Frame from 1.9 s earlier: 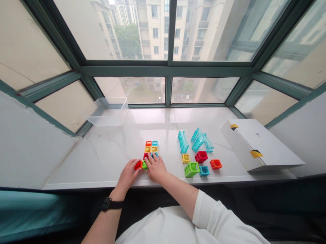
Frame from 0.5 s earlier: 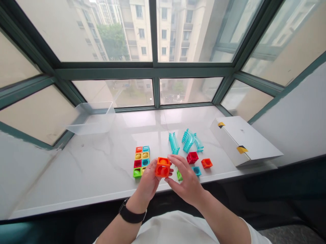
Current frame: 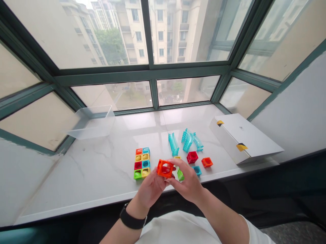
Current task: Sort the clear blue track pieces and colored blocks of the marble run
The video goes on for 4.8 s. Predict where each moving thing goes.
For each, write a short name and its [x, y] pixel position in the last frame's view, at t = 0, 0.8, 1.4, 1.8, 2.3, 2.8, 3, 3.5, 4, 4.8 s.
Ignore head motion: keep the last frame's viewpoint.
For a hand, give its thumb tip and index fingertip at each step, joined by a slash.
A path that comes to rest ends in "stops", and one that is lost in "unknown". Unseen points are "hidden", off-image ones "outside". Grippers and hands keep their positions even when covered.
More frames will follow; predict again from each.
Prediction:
orange cube block: [165, 169] [175, 166] [216, 156] [213, 159] [209, 159] stops
left hand: [157, 165]/[169, 166] [166, 165]/[173, 166] [166, 169]/[163, 174] [173, 177]/[169, 179] [171, 180]/[168, 182] [170, 179]/[167, 181] stops
right hand: [169, 178]/[168, 162] [180, 173]/[179, 158] [214, 161]/[219, 154] [211, 162]/[216, 159] [208, 163]/[213, 161] [207, 163]/[212, 161] [207, 163]/[212, 161] [205, 164]/[210, 162] stops

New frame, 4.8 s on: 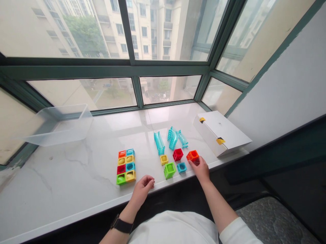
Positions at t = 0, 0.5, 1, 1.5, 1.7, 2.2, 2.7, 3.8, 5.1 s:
yellow cube block: [130, 176] [130, 176] [130, 176] [130, 176] [131, 178] [132, 179] [136, 178] [156, 162] [176, 144]
left hand: [154, 180]/[153, 182] [146, 178]/[145, 181] [125, 162]/[125, 156] [128, 162]/[128, 155] [128, 162]/[128, 155] [130, 162]/[129, 155] [130, 163]/[129, 155] [139, 169]/[138, 156] [146, 173]/[145, 175]
right hand: [190, 161]/[194, 160] [191, 161]/[198, 155] [187, 163]/[185, 157] [137, 182]/[133, 176] [137, 183]/[133, 176] [137, 184]/[133, 178] [141, 184]/[138, 176] [162, 163]/[159, 159] [181, 148]/[179, 149]

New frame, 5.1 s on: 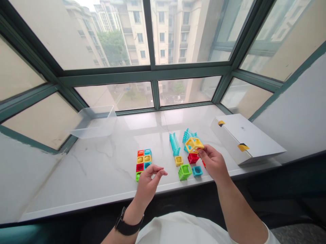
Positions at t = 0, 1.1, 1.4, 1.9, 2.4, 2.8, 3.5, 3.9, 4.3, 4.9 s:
yellow cube block: [194, 145] [179, 155] [179, 154] [185, 153] [182, 156] stops
left hand: [163, 170]/[162, 172] [176, 160]/[177, 151] [178, 159]/[177, 152] [175, 166]/[173, 157] [177, 166]/[175, 158] stops
right hand: [199, 150]/[196, 150] [183, 151]/[185, 156] [182, 156]/[179, 149] [189, 155]/[186, 150] [186, 159]/[184, 153] [185, 159]/[183, 155] stops

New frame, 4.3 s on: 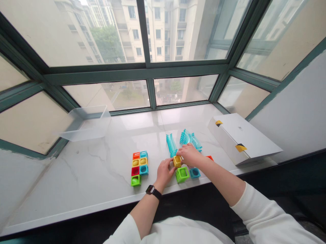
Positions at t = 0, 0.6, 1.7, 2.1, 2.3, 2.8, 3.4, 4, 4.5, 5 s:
left hand: [174, 167]/[174, 160] [175, 167]/[174, 160] [174, 167]/[174, 160] [174, 167]/[174, 160] [174, 167]/[174, 160] [174, 167]/[174, 160] [174, 166]/[174, 159] [174, 167]/[174, 159] [173, 167]/[173, 159] [142, 169]/[144, 164]
right hand: [182, 162]/[180, 158] [181, 163]/[179, 158] [183, 149]/[183, 149] [189, 151]/[187, 153] [189, 153]/[187, 155] [184, 180]/[177, 171] [183, 178]/[176, 171] [184, 179]/[175, 171] [183, 180]/[175, 170] [167, 172]/[161, 167]

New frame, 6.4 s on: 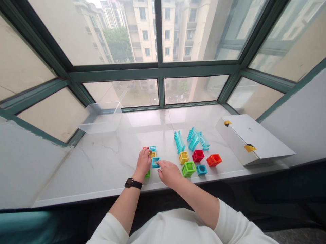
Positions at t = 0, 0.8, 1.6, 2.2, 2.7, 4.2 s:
blue cube block: [156, 163] [181, 146] [181, 152] [186, 156] [205, 154] [205, 166]
left hand: [149, 155]/[153, 153] [166, 154]/[169, 151] [173, 151]/[177, 154] [179, 155]/[179, 160] [182, 160]/[184, 159] [207, 191]/[204, 174]
right hand: [159, 171]/[157, 165] [189, 156]/[184, 149] [190, 161]/[185, 152] [190, 161]/[189, 148] [208, 159]/[207, 148] [209, 171]/[205, 162]

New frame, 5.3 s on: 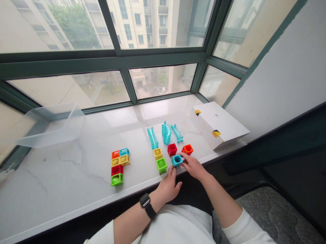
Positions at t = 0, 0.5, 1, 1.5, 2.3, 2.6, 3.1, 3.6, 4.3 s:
green cube block: [117, 180] [117, 180] [117, 180] [117, 180] [117, 180] [117, 180] [120, 182] [121, 181] [138, 158]
left hand: [181, 183]/[178, 167] [181, 183]/[177, 167] [181, 184]/[178, 167] [182, 184]/[178, 167] [106, 166]/[109, 163] [121, 157]/[120, 150] [123, 156]/[124, 150] stops
right hand: [183, 164]/[177, 155] [181, 166]/[177, 158] [180, 165]/[177, 157] [181, 166]/[176, 157] [191, 158]/[188, 155] [143, 168]/[137, 165] [125, 186]/[121, 182] [128, 182]/[124, 181] [141, 162]/[141, 161]

